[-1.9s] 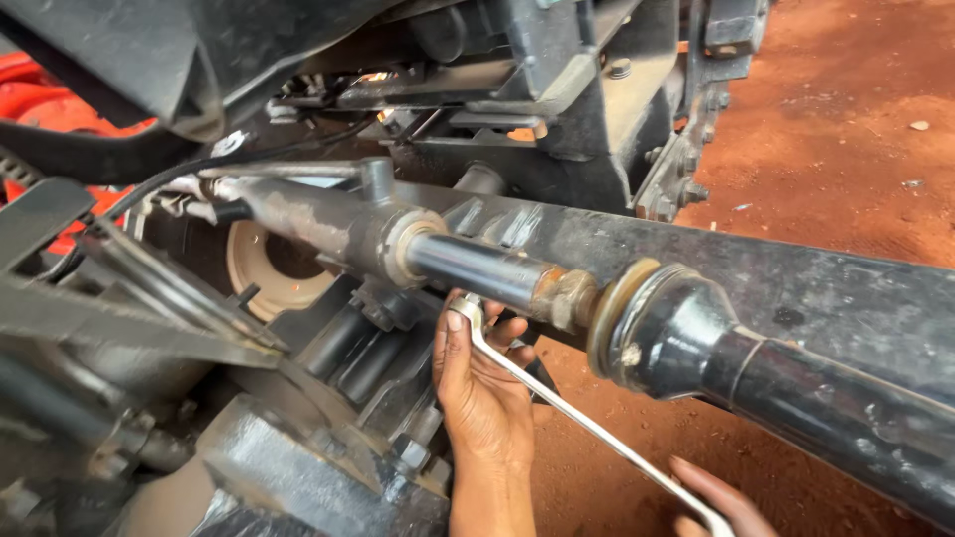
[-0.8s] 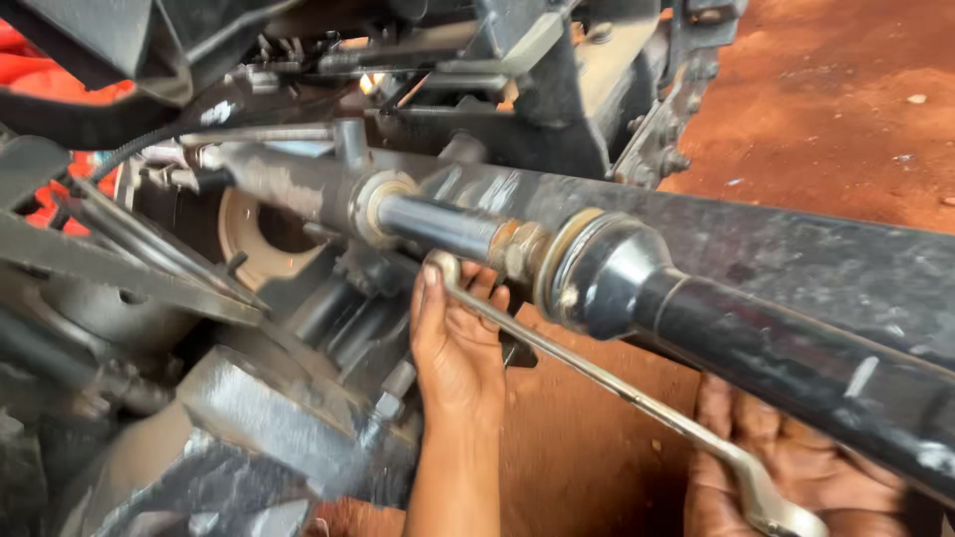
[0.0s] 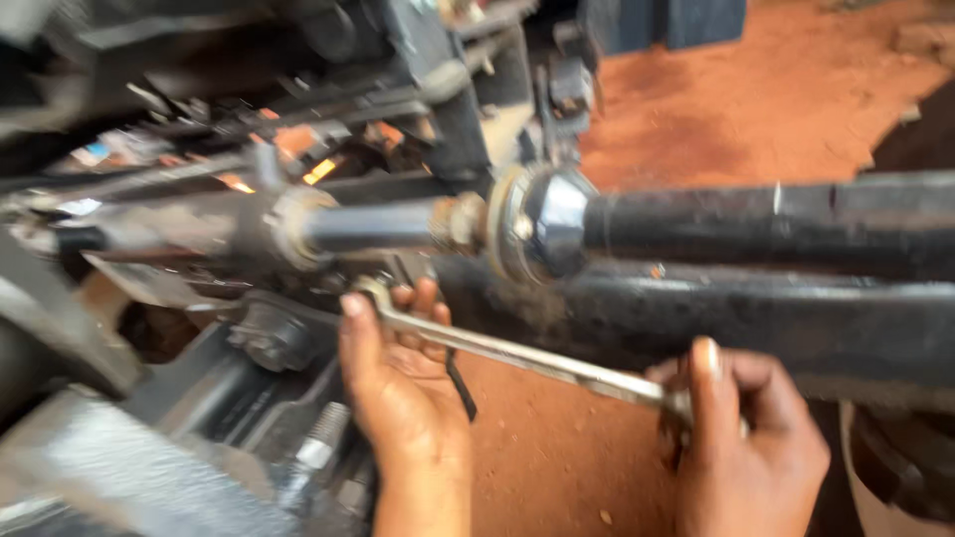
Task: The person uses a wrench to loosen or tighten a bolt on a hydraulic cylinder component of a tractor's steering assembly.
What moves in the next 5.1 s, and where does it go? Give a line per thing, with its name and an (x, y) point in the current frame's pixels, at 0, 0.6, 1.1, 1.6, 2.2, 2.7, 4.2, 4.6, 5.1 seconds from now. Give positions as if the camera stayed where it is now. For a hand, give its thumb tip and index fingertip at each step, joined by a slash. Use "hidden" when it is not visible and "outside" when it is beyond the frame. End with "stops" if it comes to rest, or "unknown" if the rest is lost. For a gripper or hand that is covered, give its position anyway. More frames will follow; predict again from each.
silver offset ring wrench: (530, 359) (520, 430) (563, 369) (494, 414) (564, 386) (492, 422) (470, 403) (457, 412) (546, 421)
left hand: (349, 307)/(373, 293) (342, 316)/(368, 303) (355, 302)/(376, 293) (342, 305)/(369, 296) (351, 307)/(376, 296) (346, 316)/(372, 303) (316, 324)/(362, 298) (331, 310)/(367, 300) (332, 313)/(362, 289)
right hand: (707, 357)/(687, 383) (758, 512)/(698, 514) (935, 375)/(824, 411) (708, 492)/(641, 504) outside/(886, 436) (692, 500)/(631, 509) (539, 465)/(546, 463) (496, 478)/(498, 483) (670, 468)/(650, 444)

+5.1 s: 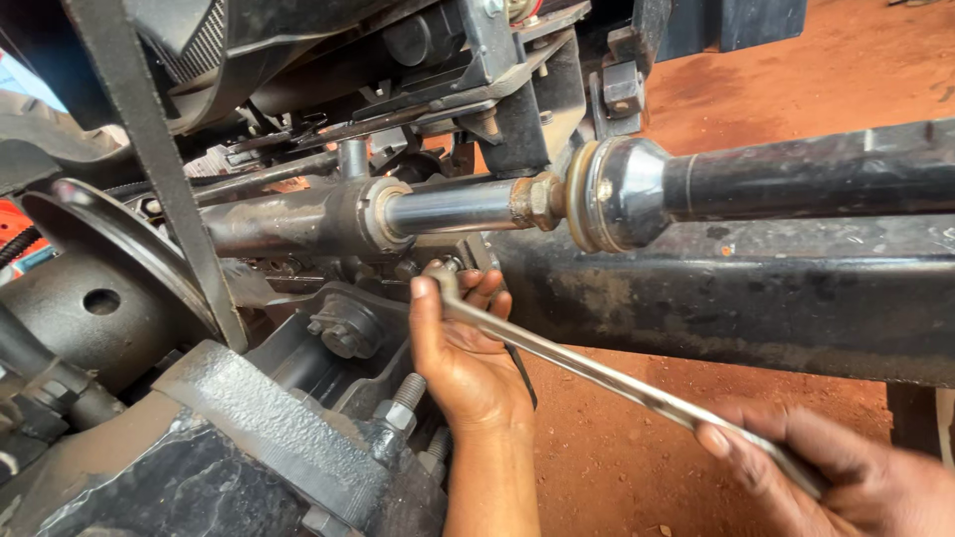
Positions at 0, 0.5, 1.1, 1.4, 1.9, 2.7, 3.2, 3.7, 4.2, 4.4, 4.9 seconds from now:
silver offset ring wrench: (612, 382) (529, 388) (552, 385) (572, 396) (545, 381) (567, 385) (522, 390) (568, 380) (635, 342) (605, 365) (570, 377)
left hand: (420, 284)/(441, 266) (399, 290)/(429, 257) (403, 284)/(430, 264) (411, 287)/(430, 270) (412, 283)/(432, 270) (402, 293)/(430, 270) (420, 290)/(440, 266) (422, 286)/(439, 266) (419, 289)/(440, 262) (414, 288)/(436, 259) (419, 280)/(438, 255)
right hand: (731, 429)/(709, 410) (602, 461)/(602, 447) (623, 457)/(627, 441) (637, 454)/(646, 436) (623, 444)/(627, 431) (661, 440)/(664, 423) (574, 451)/(585, 448) (658, 460)/(666, 441) (768, 392)/(769, 366) (741, 430)/(735, 397) (696, 418)/(708, 404)

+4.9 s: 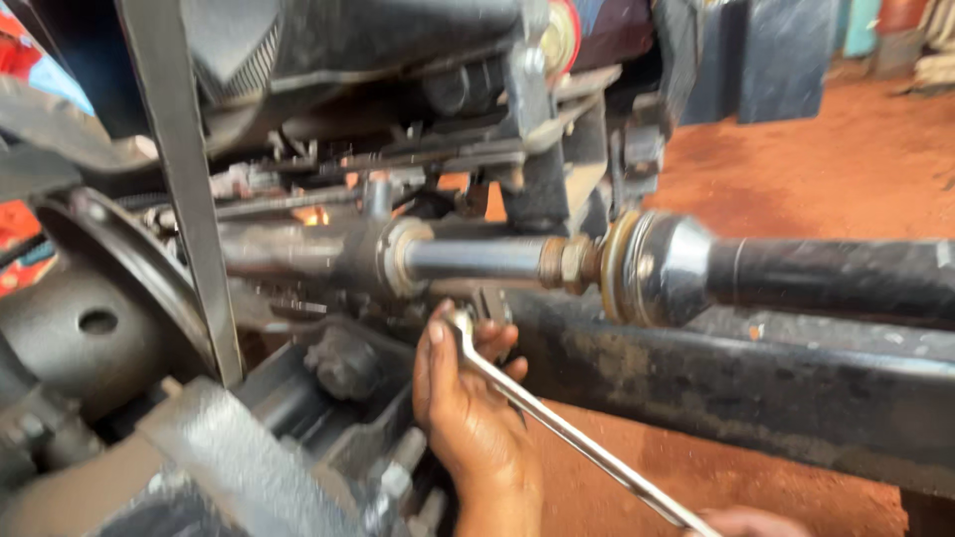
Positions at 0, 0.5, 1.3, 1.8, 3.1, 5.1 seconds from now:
silver offset ring wrench: (582, 443) (590, 441) (667, 443) (557, 440) (578, 444) (575, 459)
left hand: (431, 335)/(451, 307) (429, 339)/(448, 308) (439, 339)/(461, 312) (470, 335)/(481, 322) (468, 340)/(484, 333) (449, 335)/(468, 317)
right hand: (713, 494)/(725, 477) (705, 511)/(702, 499) (820, 496)/(790, 485) outside/(639, 532) outside/(674, 536) unknown

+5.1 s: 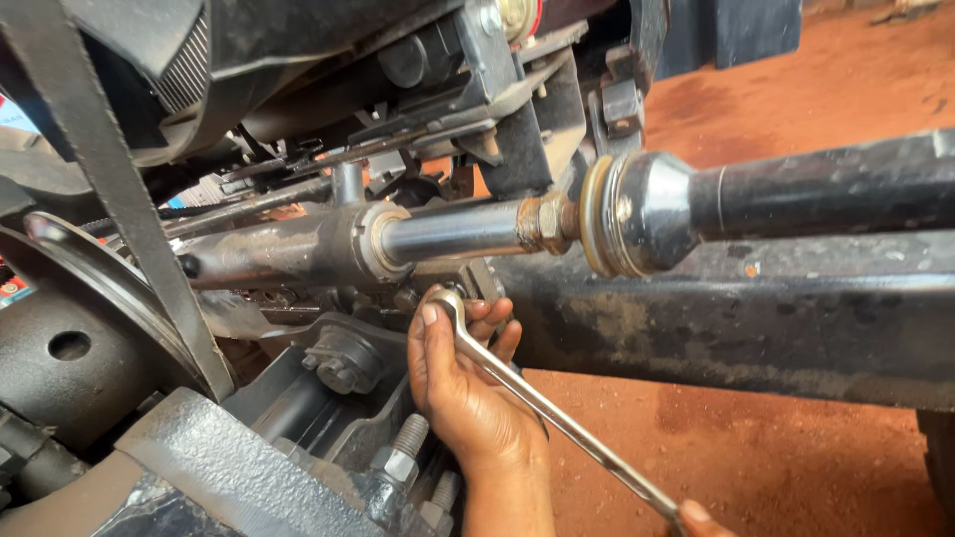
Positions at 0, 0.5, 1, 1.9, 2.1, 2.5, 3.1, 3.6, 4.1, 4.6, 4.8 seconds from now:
silver offset ring wrench: (567, 425) (609, 409) (570, 416) (634, 414) (566, 425) (557, 425) (600, 411) (662, 382) (615, 414) (679, 369) (663, 437)
left hand: (426, 311)/(446, 291) (421, 318)/(442, 294) (424, 304)/(447, 287) (418, 318)/(434, 292) (416, 314)/(437, 286) (415, 312)/(433, 284) (415, 301)/(435, 279) (412, 314)/(433, 285) (422, 310)/(441, 285) (418, 323)/(437, 292) (408, 329)/(435, 292)

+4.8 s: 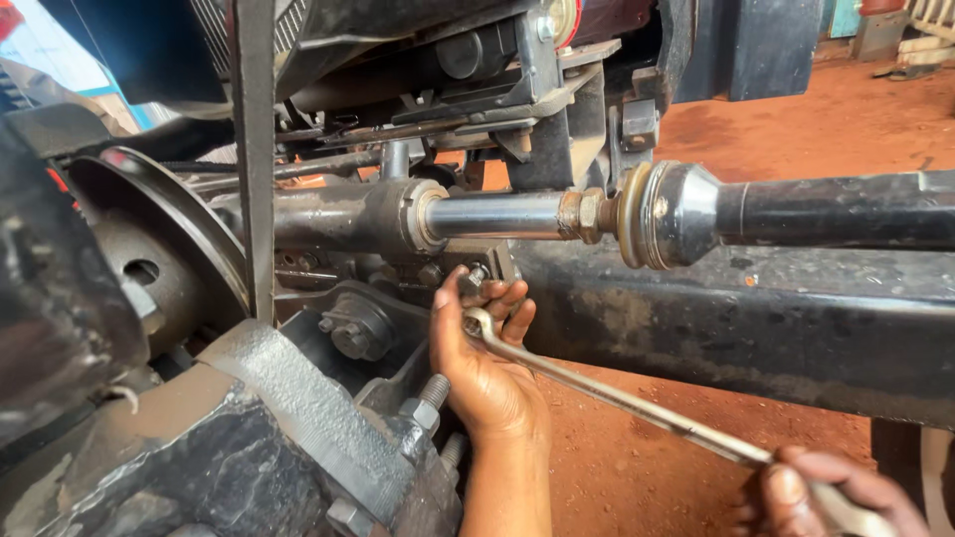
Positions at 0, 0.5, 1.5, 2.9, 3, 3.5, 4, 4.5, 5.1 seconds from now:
silver offset ring wrench: (654, 415) (565, 407) (564, 414) (647, 388) (668, 359) (555, 404) (610, 396) (679, 354) (551, 407)
left hand: (440, 295)/(464, 266) (438, 302)/(455, 276) (450, 284)/(475, 276) (457, 285)/(476, 270) (457, 287)/(479, 270) (468, 288)/(483, 265) (468, 283)/(484, 257) (452, 291)/(479, 261) (463, 282)/(479, 261)
right hand: (778, 464)/(776, 452) (641, 467)/(648, 463) (632, 491)/(645, 477) (715, 472)/(710, 446) (788, 465)/(784, 439) (606, 494)/(611, 474) (690, 484)/(713, 468) (830, 384)/(827, 373) (597, 496)/(603, 482)

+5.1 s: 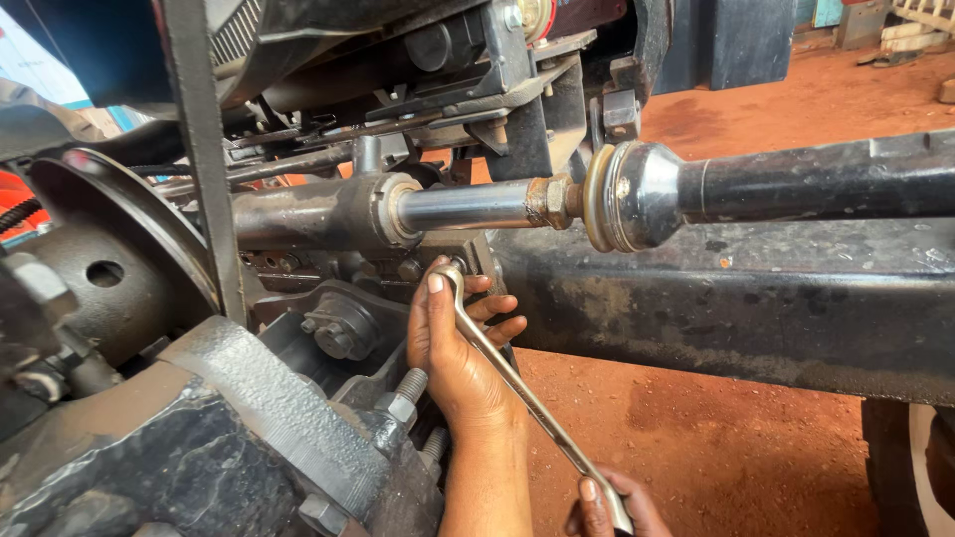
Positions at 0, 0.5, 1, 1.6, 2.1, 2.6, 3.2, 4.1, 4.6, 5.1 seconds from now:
silver offset ring wrench: (534, 406) (645, 307) (552, 396) (633, 311) (544, 403) (558, 400) (627, 345) (610, 351) (535, 404) (624, 377)
left hand: (434, 282)/(452, 261) (428, 283)/(447, 258) (432, 282)/(446, 261) (423, 285)/(439, 254) (419, 290)/(438, 263) (423, 285)/(438, 256) (410, 291)/(429, 261) (421, 283)/(439, 262) (429, 285)/(447, 258) (420, 289)/(442, 254)
right hand: (586, 494)/(593, 480) (788, 327)/(787, 309) (642, 478)/(635, 458) (820, 347)/(812, 355) (635, 481)/(619, 490) (640, 461)/(629, 460) (736, 386)/(759, 338) (727, 439)/(721, 395) (587, 485)/(597, 480) (737, 452)/(737, 407)

